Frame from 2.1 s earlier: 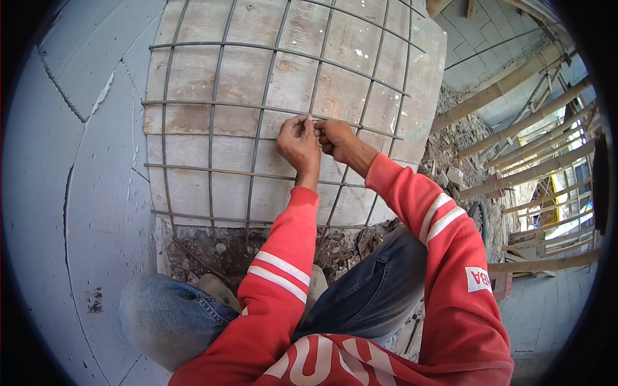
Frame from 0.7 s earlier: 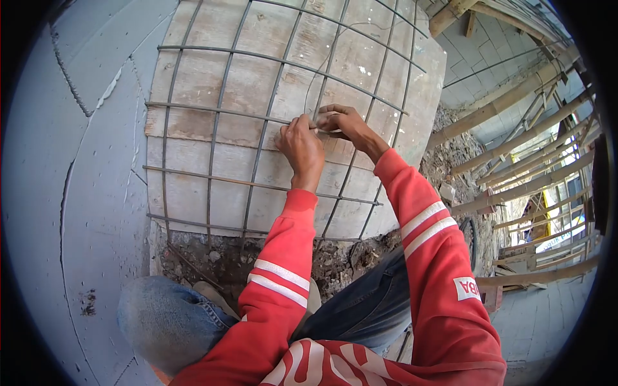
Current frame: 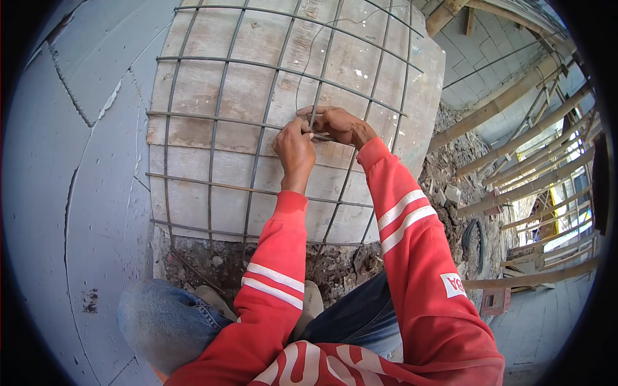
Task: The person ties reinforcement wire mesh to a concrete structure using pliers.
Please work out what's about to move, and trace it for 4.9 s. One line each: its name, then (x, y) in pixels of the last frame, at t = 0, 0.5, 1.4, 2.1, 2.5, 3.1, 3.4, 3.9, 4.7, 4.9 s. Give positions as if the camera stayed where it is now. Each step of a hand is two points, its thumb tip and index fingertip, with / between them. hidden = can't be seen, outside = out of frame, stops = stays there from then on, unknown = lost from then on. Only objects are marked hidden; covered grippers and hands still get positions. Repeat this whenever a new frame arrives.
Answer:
thin tie wire: (310, 50) (316, 83) (319, 111) (322, 113) (322, 118) (316, 117) (336, 127) (350, 169) (376, 168) (375, 164)
right hand: (316, 127)/(299, 116) (340, 131)/(322, 124) (354, 153)/(364, 151) (349, 154)/(355, 162) (339, 176)/(346, 178) (348, 148)/(355, 149) (331, 123)/(338, 122) (384, 138)/(379, 135) (324, 141)/(324, 138) (324, 139)/(320, 136)

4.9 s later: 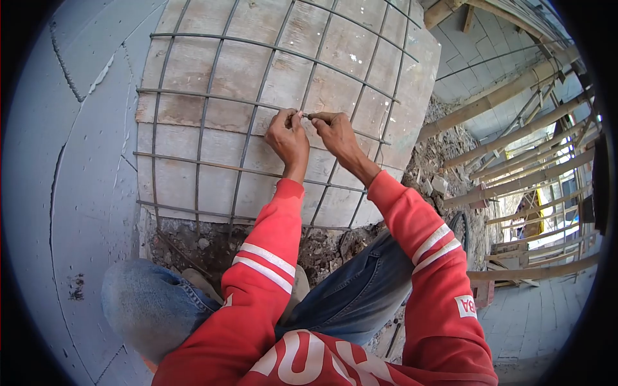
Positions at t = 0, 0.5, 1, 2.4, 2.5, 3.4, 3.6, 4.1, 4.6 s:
long metal tying pliers: (184, 256) (184, 256) (184, 256) (184, 256) (184, 256) (184, 256) (184, 256) (179, 250) (181, 227)
thin tie wire: (367, 147) (311, 146) (303, 146) (337, 157) (327, 168) (323, 149) stops
left hand: (296, 113)/(295, 113) (295, 116)/(293, 119) (298, 114)/(300, 110) (305, 111)/(300, 112) (305, 107)/(299, 108) (309, 132)/(292, 120) (306, 131)/(290, 122) (305, 140)/(296, 117) (325, 108)/(315, 90)
right hand: (316, 120)/(312, 117) (335, 178)/(325, 166) (314, 181)/(314, 168) (360, 179)/(357, 177) (344, 187)/(337, 183) (253, 267)/(247, 261) (227, 261)/(228, 256) (182, 257)/(189, 256) (186, 245)/(186, 240)

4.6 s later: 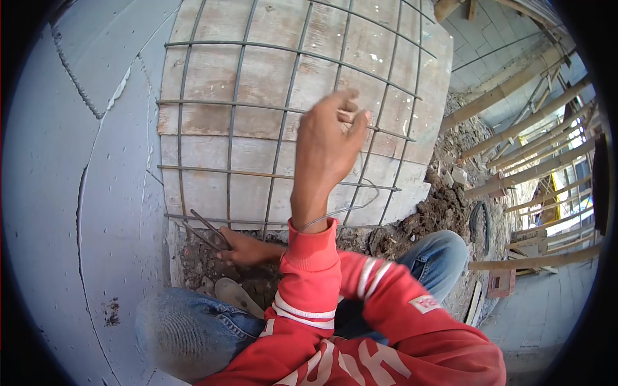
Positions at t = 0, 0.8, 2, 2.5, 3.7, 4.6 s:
long metal tying pliers: (216, 238) (416, 194) (375, 92) (373, 107) (375, 112) (367, 107)
thin tie wire: (367, 181) (370, 159) (375, 147) (375, 153) (348, 54) (371, 143)
left hand: (367, 114)/(353, 96) (391, 172)/(409, 189) (328, 128)/(323, 125) (330, 125)/(329, 121) (331, 127)/(325, 121) (350, 115)/(360, 107)
right hand: (222, 256)/(221, 250) (419, 196)/(414, 188) (391, 95)/(391, 86) (387, 112)/(391, 107) (391, 115)/(390, 100) (386, 112)/(377, 105)

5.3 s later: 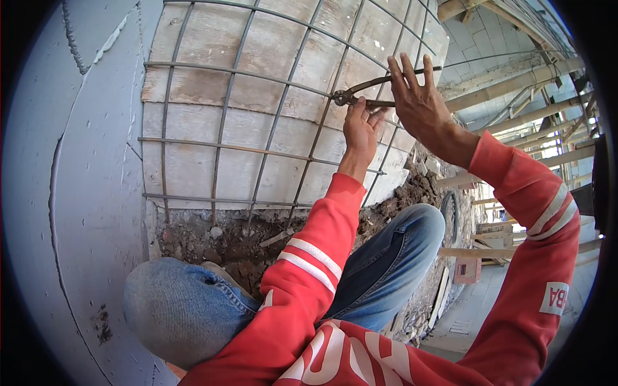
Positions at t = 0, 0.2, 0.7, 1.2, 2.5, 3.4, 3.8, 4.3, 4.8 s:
long metal tying pliers: (378, 92) (379, 96) (377, 97) (376, 103) (380, 102) (375, 110) (374, 119) (375, 103) (378, 93)
thin tie wire: (382, 140) (379, 153) (389, 163) (386, 162) (388, 151) (386, 158) (371, 117) (368, 91) hidden
left hand: (358, 97)/(369, 97) (356, 104)/(369, 116) (363, 90)/(380, 92) (374, 99)/(382, 102) (367, 113)/(380, 121) (361, 96)/(366, 101) (344, 83)/(359, 88) (348, 82)/(359, 83) (340, 78)/(354, 87)
right hand: (403, 103)/(398, 77) (404, 113)/(403, 88) (397, 115)/(400, 86) (400, 123)/(405, 102) (399, 116)/(404, 90) (399, 123)/(397, 111) (384, 149)/(391, 143) (410, 109)/(414, 104) (414, 92)/(410, 79)

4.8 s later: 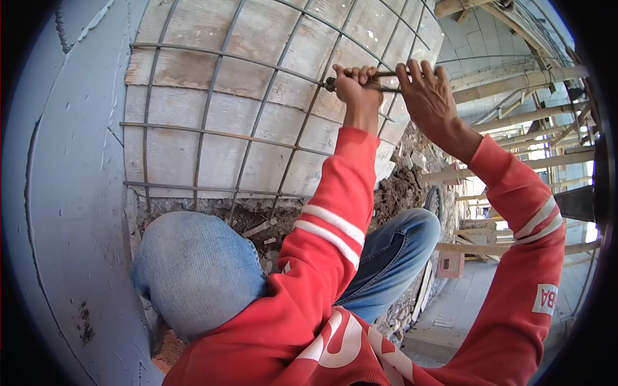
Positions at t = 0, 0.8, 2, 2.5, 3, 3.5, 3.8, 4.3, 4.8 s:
long metal tying pliers: (372, 82) (377, 97) (382, 157) (377, 176) (325, 196) (341, 209) stops
thin tie wire: hidden hidden (380, 128) (385, 65) (337, 54) (396, 78) (356, 89) (357, 114) (290, 148)
left hand: (332, 66)/(346, 75) (346, 72)/(354, 81) (380, 126)/(371, 125) (397, 62)/(383, 64) (363, 35)/(351, 44) outside/(366, 13) (340, 20)/(338, 30) (320, 45)/(317, 54) (271, 53)/(264, 47)
right hand: (408, 83)/(405, 70) (399, 111)/(409, 107) (380, 177)/(384, 180) (372, 178)/(375, 176) (344, 185)/(346, 186) (416, 111)/(390, 99) (377, 128)/(371, 122) (335, 67)/(327, 68) (291, 97)/(284, 93)

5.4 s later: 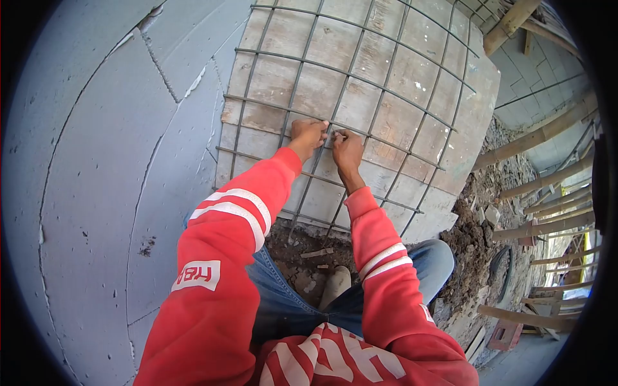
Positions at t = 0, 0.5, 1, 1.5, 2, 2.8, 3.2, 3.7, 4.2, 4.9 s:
thin tie wire: (338, 174) (332, 182) (334, 114) (329, 95) (324, 76) (321, 71) (312, 57) (277, 82) (281, 77) (276, 100)
left hand: (327, 123)/(327, 126) (325, 125)/(323, 125) (328, 122)/(329, 121) (327, 124)/(332, 120) (326, 120)/(332, 116) (329, 122)/(334, 116) (328, 125)/(332, 118) (323, 129)/(331, 113) (322, 123)/(331, 108) (324, 128)/(328, 105)
right hand: (338, 134)/(336, 132) (335, 125)/(334, 129) (340, 111)/(345, 109) (319, 93)/(321, 92) (340, 107)/(334, 113) (338, 118)/(337, 124) (339, 112)/(329, 107) (335, 115)/(326, 115) (341, 119)/(338, 123) (345, 122)/(339, 119)

